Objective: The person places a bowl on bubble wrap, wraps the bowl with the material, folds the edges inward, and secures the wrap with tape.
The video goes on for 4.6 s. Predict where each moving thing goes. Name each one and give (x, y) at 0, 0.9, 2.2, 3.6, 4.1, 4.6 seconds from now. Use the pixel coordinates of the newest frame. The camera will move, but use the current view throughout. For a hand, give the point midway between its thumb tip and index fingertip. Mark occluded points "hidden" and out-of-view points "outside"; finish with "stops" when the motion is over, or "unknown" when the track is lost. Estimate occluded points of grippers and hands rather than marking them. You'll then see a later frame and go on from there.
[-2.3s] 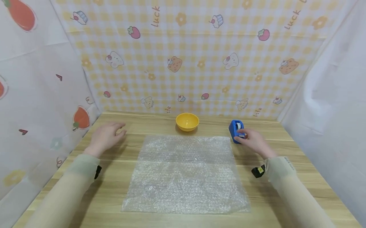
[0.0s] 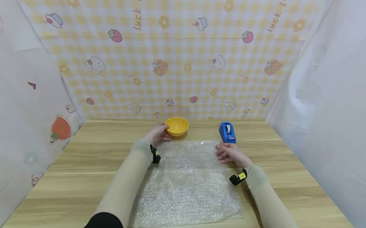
yellow bowl: (177, 127) (177, 129) (180, 163) stops
clear bubble wrap sheet: (184, 182) (184, 182) (184, 182) (174, 182) stops
left hand: (166, 126) (167, 129) (170, 160) (165, 164) stops
right hand: (215, 149) (215, 148) (215, 148) (216, 148) (216, 144) (208, 139)

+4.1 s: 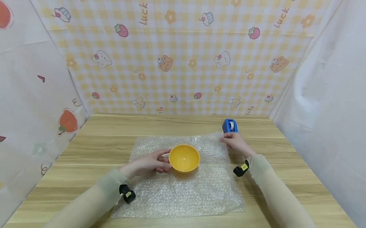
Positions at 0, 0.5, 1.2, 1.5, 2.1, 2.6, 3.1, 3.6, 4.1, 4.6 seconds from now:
clear bubble wrap sheet: (180, 175) (180, 175) (179, 177) (178, 178) (176, 178) (176, 179) (175, 181) stops
left hand: (169, 159) (169, 159) (170, 159) (170, 159) (170, 159) (170, 158) (180, 167) (182, 175) (182, 174) (179, 176)
right hand: (219, 140) (212, 136) (189, 149) (182, 159) (177, 169) (179, 174) (177, 175) (179, 175) (179, 176) (207, 171)

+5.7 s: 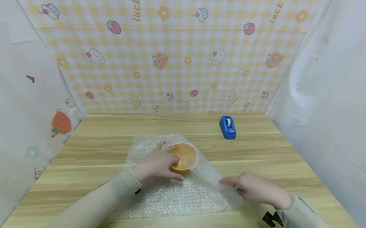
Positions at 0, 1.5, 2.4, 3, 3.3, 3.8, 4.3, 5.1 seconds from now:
clear bubble wrap sheet: (176, 181) (166, 179) (166, 180) (165, 180) (165, 180) (165, 180) (158, 176) (157, 173)
left hand: (177, 175) (175, 174) (177, 173) (173, 173) (174, 173) (173, 173) (167, 151) (142, 132)
right hand: (228, 187) (185, 150) (182, 150) (177, 161) (179, 165) (175, 172) stops

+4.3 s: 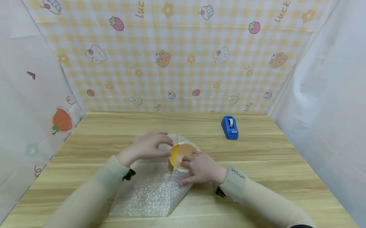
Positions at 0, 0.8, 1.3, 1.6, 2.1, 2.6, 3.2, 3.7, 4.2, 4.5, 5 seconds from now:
clear bubble wrap sheet: (160, 176) (160, 173) (160, 172) (161, 171) (164, 174) (167, 176) (169, 178) stops
left hand: (169, 151) (144, 131) (142, 137) (151, 132) (172, 137) (185, 150) (187, 153) (183, 156) (182, 165) (186, 170) (187, 169)
right hand: (178, 176) (178, 175) (178, 175) (179, 175) (180, 176) (179, 175) (178, 173) (180, 174) (183, 174) stops

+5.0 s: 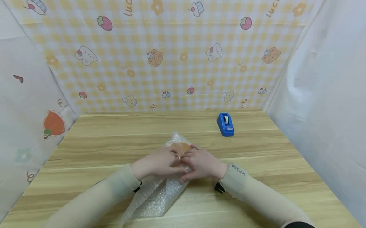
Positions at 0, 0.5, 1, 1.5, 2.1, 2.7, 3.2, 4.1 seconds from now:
clear bubble wrap sheet: (165, 180) (166, 176) (166, 176) (169, 175) (175, 167) (180, 163) stops
left hand: (182, 169) (158, 164) (147, 197) (146, 201) (162, 167) (176, 152) (177, 153) (177, 161)

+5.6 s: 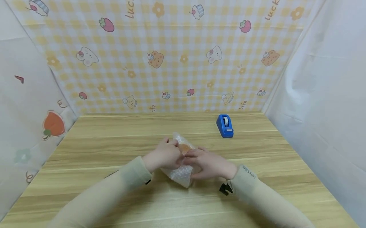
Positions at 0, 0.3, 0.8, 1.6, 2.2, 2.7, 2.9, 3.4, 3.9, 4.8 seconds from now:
right hand: (185, 171) (201, 141) (231, 126) (228, 129) (229, 128) (229, 127) (228, 127) (226, 127) stops

